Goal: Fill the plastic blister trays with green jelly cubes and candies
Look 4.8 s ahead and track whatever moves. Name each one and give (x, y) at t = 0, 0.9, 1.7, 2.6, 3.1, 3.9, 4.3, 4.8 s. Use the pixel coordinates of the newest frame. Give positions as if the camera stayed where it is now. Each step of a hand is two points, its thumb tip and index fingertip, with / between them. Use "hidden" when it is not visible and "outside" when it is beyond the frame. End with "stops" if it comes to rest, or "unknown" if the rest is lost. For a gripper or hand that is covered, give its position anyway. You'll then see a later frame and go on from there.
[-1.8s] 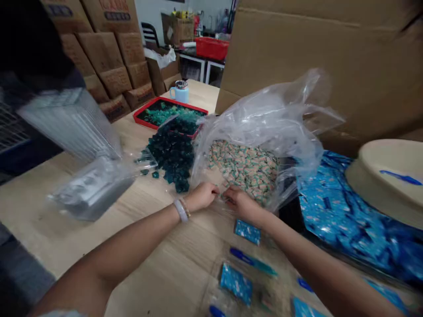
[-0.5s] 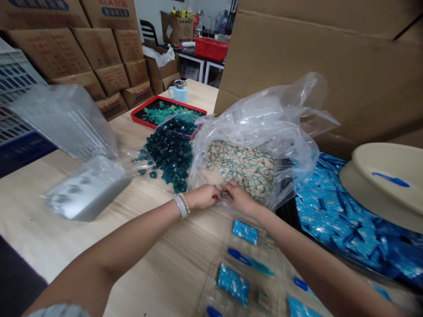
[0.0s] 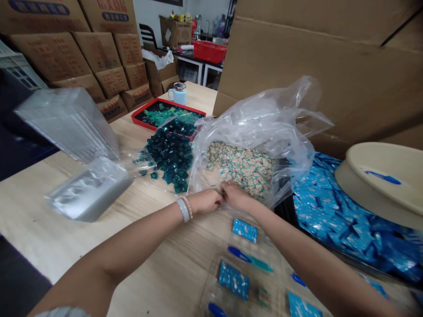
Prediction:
stack of beige and green candy packets: (221, 197) (228, 193) (232, 193) (225, 193) (227, 196) (232, 190) (224, 179) (224, 181)
left hand: (216, 206)/(223, 211) (214, 189)/(215, 188) (213, 183)/(216, 181) (215, 194)/(223, 193) (217, 192)/(222, 193) (226, 189)/(225, 186) (220, 187)/(224, 185) (220, 186)/(223, 184)
right hand: (223, 197)/(221, 194) (229, 195)/(224, 192) (235, 195)/(231, 195) (230, 199)/(223, 194) (230, 201)/(226, 200) (237, 195)/(231, 194) (232, 182)/(224, 180) (232, 181)/(225, 181)

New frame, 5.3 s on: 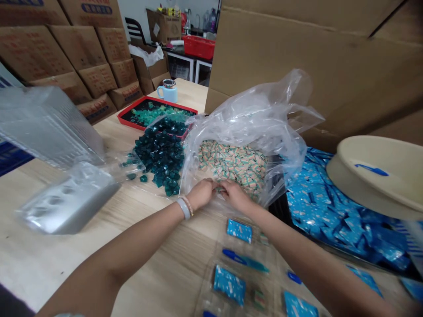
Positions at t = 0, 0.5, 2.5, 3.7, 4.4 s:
stack of beige and green candy packets: (218, 188) (221, 187) outside outside outside
left hand: (217, 190)/(220, 190) (216, 190)/(224, 189) outside outside outside
right hand: (225, 192)/(219, 189) (226, 191)/(220, 188) outside unknown

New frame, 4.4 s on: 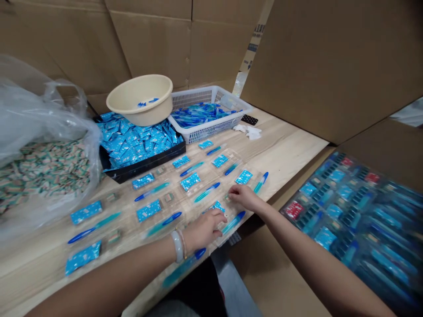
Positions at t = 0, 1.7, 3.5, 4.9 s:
stack of beige and green candy packets: hidden hidden (35, 211) (46, 211)
left hand: (222, 234)/(229, 226) (11, 208)/(9, 206) (27, 215)/(29, 212) (20, 225)/(35, 215)
right hand: (230, 196)/(230, 198) (24, 195)/(24, 195) (44, 207)/(39, 210) (61, 207)/(56, 206)

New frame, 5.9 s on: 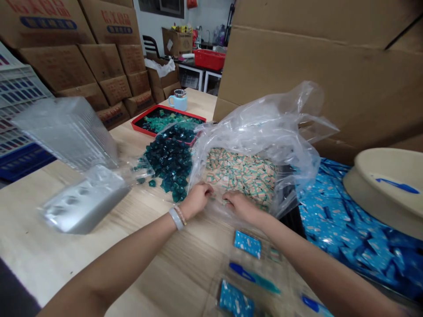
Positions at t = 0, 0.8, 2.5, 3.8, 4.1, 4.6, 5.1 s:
stack of beige and green candy packets: (223, 200) (226, 201) (229, 207) (222, 198) (221, 199) (220, 202) (231, 202)
left hand: (210, 194)/(214, 194) (211, 199)/(214, 201) (210, 178)/(212, 177) (214, 189)/(216, 190) (215, 196)/(219, 195) (217, 197)/(219, 199) (212, 178)/(213, 179)
right hand: (229, 204)/(220, 201) (234, 202)/(225, 203) (230, 209)/(226, 210) (223, 203)/(217, 202) (225, 206)/(220, 205) (224, 207)/(218, 206) (230, 202)/(226, 199)

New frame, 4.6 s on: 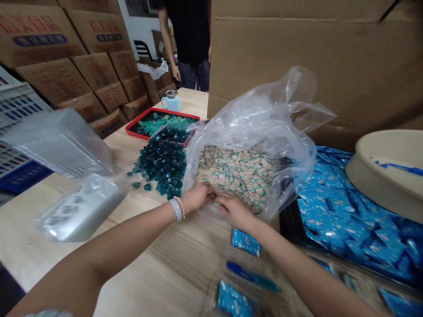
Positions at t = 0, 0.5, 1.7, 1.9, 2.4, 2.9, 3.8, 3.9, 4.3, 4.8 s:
stack of beige and green candy packets: (215, 202) (226, 200) (221, 198) (222, 199) (253, 207) (303, 220) outside outside outside outside
left hand: (212, 196)/(215, 198) (207, 177)/(208, 178) (222, 197)/(224, 198) (216, 199)/(221, 196) (215, 201)/(219, 201) (245, 197)/(245, 199) outside outside outside outside
right hand: (220, 206)/(213, 205) (226, 200)/(222, 198) (227, 205)/(223, 203) (227, 205)/(221, 202) unknown

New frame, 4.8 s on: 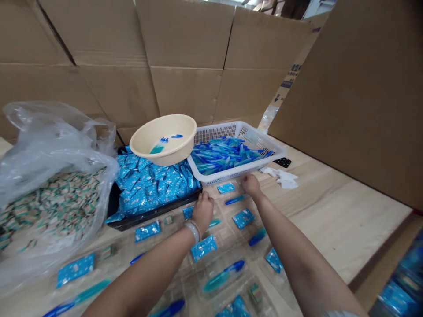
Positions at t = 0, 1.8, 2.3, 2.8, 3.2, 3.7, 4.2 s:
small bunch of beige and green candy packets: hidden (17, 236) (28, 237) (27, 233) (25, 239) (19, 243) (29, 259)
left hand: (209, 202)/(212, 203) (6, 249)/(19, 242) (14, 238)/(18, 234) (23, 236)/(33, 229) (15, 245)/(29, 236) (13, 252)/(25, 245) (15, 268)/(32, 256)
right hand: (245, 181)/(242, 181) (29, 234)/(23, 232) (31, 233)/(31, 234) (34, 231)/(32, 232) (34, 235)/(29, 237) (21, 245)/(14, 244) (43, 256)/(35, 261)

